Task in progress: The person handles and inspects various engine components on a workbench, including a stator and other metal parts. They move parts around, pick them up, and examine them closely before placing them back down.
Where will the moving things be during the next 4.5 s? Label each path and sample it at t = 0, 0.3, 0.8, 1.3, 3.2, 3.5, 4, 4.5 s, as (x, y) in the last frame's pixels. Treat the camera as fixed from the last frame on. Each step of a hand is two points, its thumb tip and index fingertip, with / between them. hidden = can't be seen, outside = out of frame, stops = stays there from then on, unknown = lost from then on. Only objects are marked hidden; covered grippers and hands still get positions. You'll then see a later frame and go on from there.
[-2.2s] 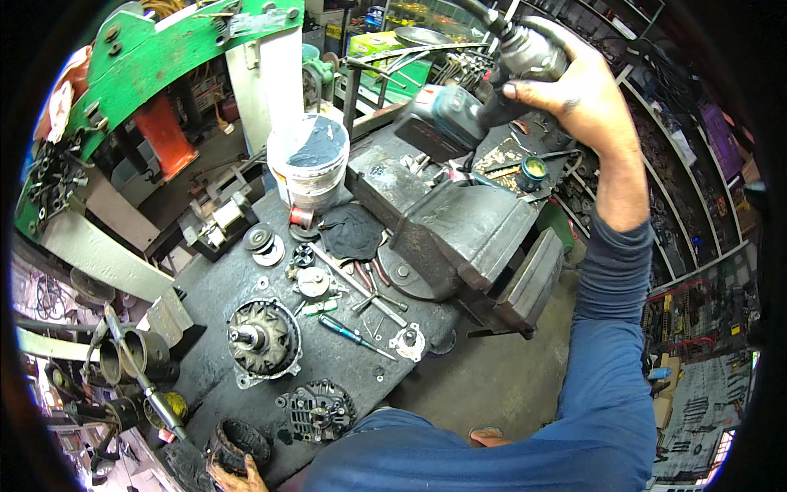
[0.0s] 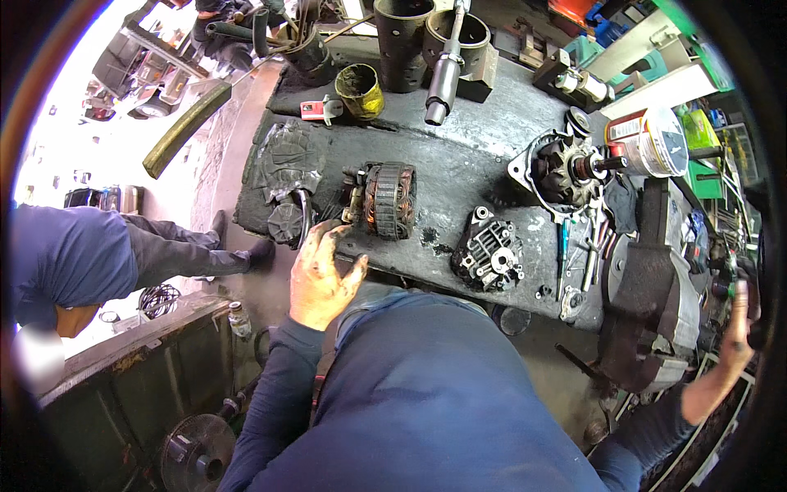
cordless impact wrench: (721, 271) (700, 261) stops
alternator stator with copper windings: (384, 200) (384, 200) (391, 197) (386, 215) (385, 232) (387, 227) (394, 229) (395, 222)
left hand: (359, 258)/(345, 225) (376, 249)/(362, 219) (374, 194)/(381, 198) (341, 188)/(352, 201) (383, 270)/(378, 259) (376, 267)/(369, 250) (381, 277)/(377, 255) (376, 264)/(374, 251)
right hand: (742, 278)/(752, 259) (504, 307)/(512, 273) (425, 288)/(431, 261) (419, 237)/(429, 222) (412, 223)/(397, 232) (415, 231)/(399, 239) (465, 294)/(458, 275) (511, 308)/(510, 295)

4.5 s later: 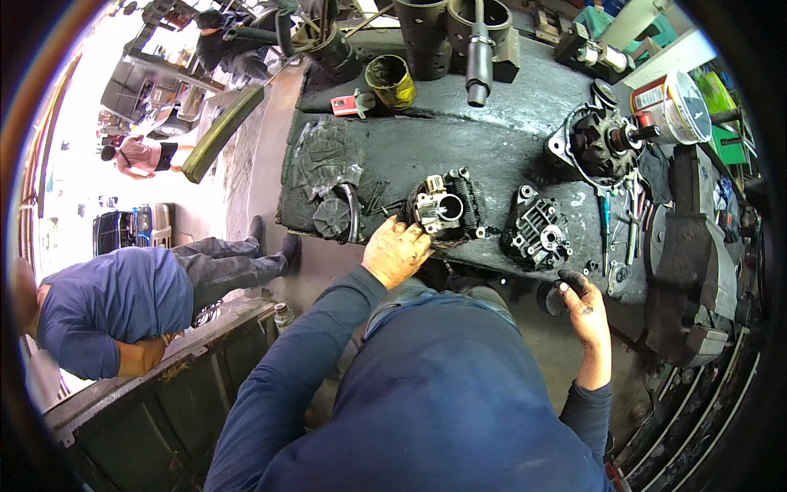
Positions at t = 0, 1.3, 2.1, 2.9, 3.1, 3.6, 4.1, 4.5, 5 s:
dark slotted alternator rear housing: (539, 231) (515, 218) (515, 225) (515, 225) (515, 225) (520, 219) (525, 228) stops
left hand: (425, 251)/(422, 239) (331, 290)/(329, 287) (348, 284)/(346, 283) (362, 330)/(356, 317) (464, 298)/(465, 264) (526, 250)/(530, 185) (528, 265)/(546, 210) (523, 273)/(544, 217) (522, 272)/(545, 221)
right hand: (561, 286)/(559, 273) (492, 250)/(543, 201) (563, 313)/(588, 297) (510, 395)/(518, 392) (529, 388)/(535, 385) (553, 384)/(554, 383) (544, 362)/(545, 360) (542, 346)/(545, 342) (571, 326)/(571, 326)

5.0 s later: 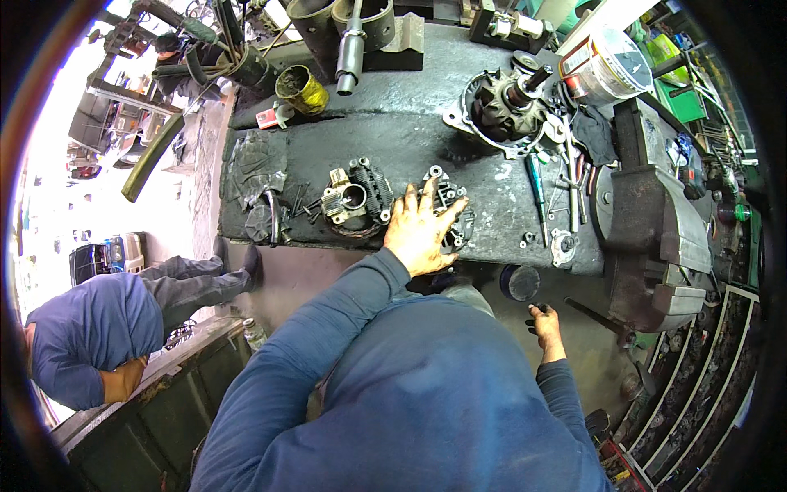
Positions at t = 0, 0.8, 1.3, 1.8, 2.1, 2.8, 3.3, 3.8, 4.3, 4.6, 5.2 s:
dark slotted alternator rear housing: (443, 212) (483, 217) (483, 213) (475, 219) (466, 213) (454, 210) (460, 212) (468, 213) (468, 213) (468, 213) hidden
left hand: (451, 253)/(465, 198) (457, 179)/(474, 180) (439, 187)/(465, 195) (432, 225)/(436, 213) (425, 224)/(428, 217) (443, 246)/(446, 245) (429, 234)/(426, 227) (425, 264)/(416, 252) (408, 272)/(408, 258) (449, 299)/(452, 277) (477, 296)/(483, 285)
right hand: (529, 307)/(531, 307) (520, 269)/(528, 241) (518, 239)/(513, 216) (518, 241)/(511, 220) (534, 260)/(528, 247) (529, 317)/(531, 311) (531, 314)/(535, 309) (527, 314)/(534, 309) (461, 364)/(464, 366) (392, 409)/(384, 411) (444, 446)/(434, 443)

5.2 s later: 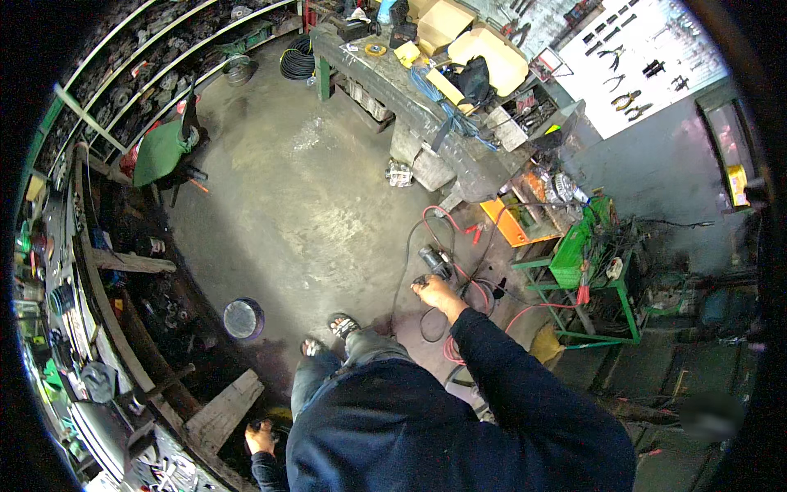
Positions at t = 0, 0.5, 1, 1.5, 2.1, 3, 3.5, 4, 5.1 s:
finned metal rectifier: hidden hidden hidden hidden hidden (566, 222) (559, 228) (569, 226) (562, 260)
left hand: (266, 422)/(258, 418) (240, 377)/(239, 383) (171, 232)/(175, 238) (238, 234)/(233, 235) (396, 123)/(399, 117) (497, 189)/(512, 188) (498, 191)/(511, 188) (495, 191)/(507, 188) (510, 204)/(512, 203)
right hand: (410, 287)/(419, 290) (395, 318)/(399, 323) (351, 239)/(357, 242) (404, 302)/(403, 300) (465, 263)/(460, 269) (563, 221)/(563, 228) (560, 226)/(561, 235) (569, 229)/(569, 232) (561, 256)/(561, 259)

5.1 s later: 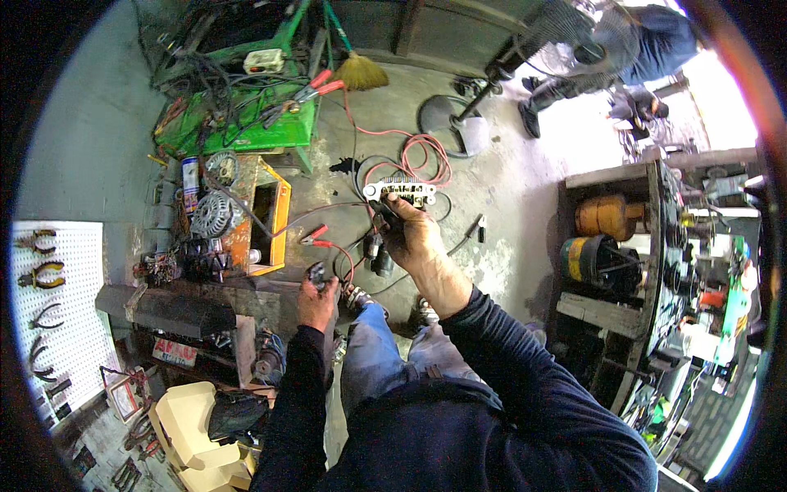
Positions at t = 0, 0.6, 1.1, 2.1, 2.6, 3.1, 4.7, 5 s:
finned metal rectifier: (400, 194) (603, 307) (645, 338) (670, 312) (674, 294) (673, 281) (639, 264) (606, 254)
left hand: (332, 281)/(319, 272) (443, 292)/(436, 281) (515, 272)/(511, 258) (628, 250)/(626, 241) (613, 217)/(610, 210) (582, 177)/(578, 174) (507, 308)/(492, 311) (458, 367)/(452, 368)
right hand: (394, 198)/(393, 193) (598, 319)/(600, 293) (645, 350)/(644, 324) (670, 315)/(668, 310) (675, 303)/(673, 297) (674, 289)/(671, 288) (644, 266)/(634, 258) (612, 260)/(606, 253)

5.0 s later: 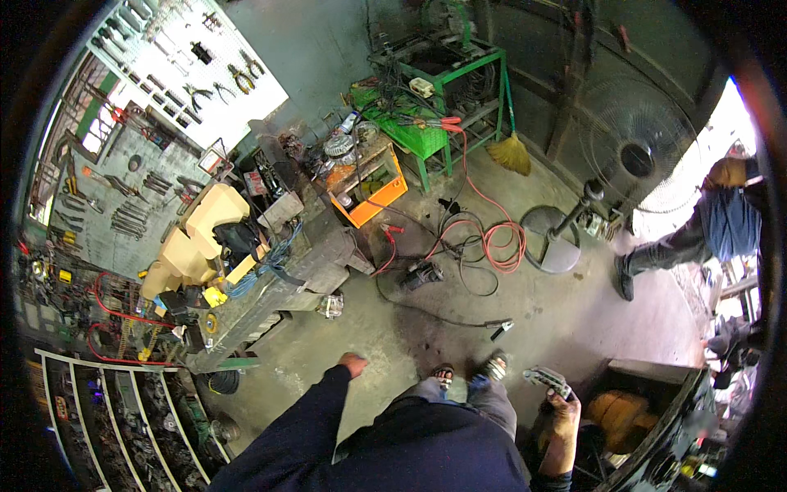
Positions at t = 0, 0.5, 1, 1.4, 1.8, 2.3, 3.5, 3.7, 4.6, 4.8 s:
finned metal rectifier: (548, 381) (477, 252) (421, 243) (382, 201) (381, 156) (374, 142) hidden hidden hidden hidden
left hand: (363, 368)/(360, 366) (337, 359)/(337, 361) (338, 231)/(334, 226) (347, 210)/(342, 201) (347, 223)/(342, 211) (345, 226)/(342, 211) (344, 228)/(341, 214) (343, 227)/(341, 212) (335, 222)/(333, 213) (333, 226)/(332, 218)
right hand: (550, 393)/(552, 384) (472, 260)/(472, 256) (417, 249)/(420, 244) (381, 203)/(388, 200) (379, 163)/(381, 152) (380, 148)/(375, 138) (378, 142)/(371, 133) (378, 148)/(372, 140) (377, 151)/(378, 151) (377, 154)/(378, 154)

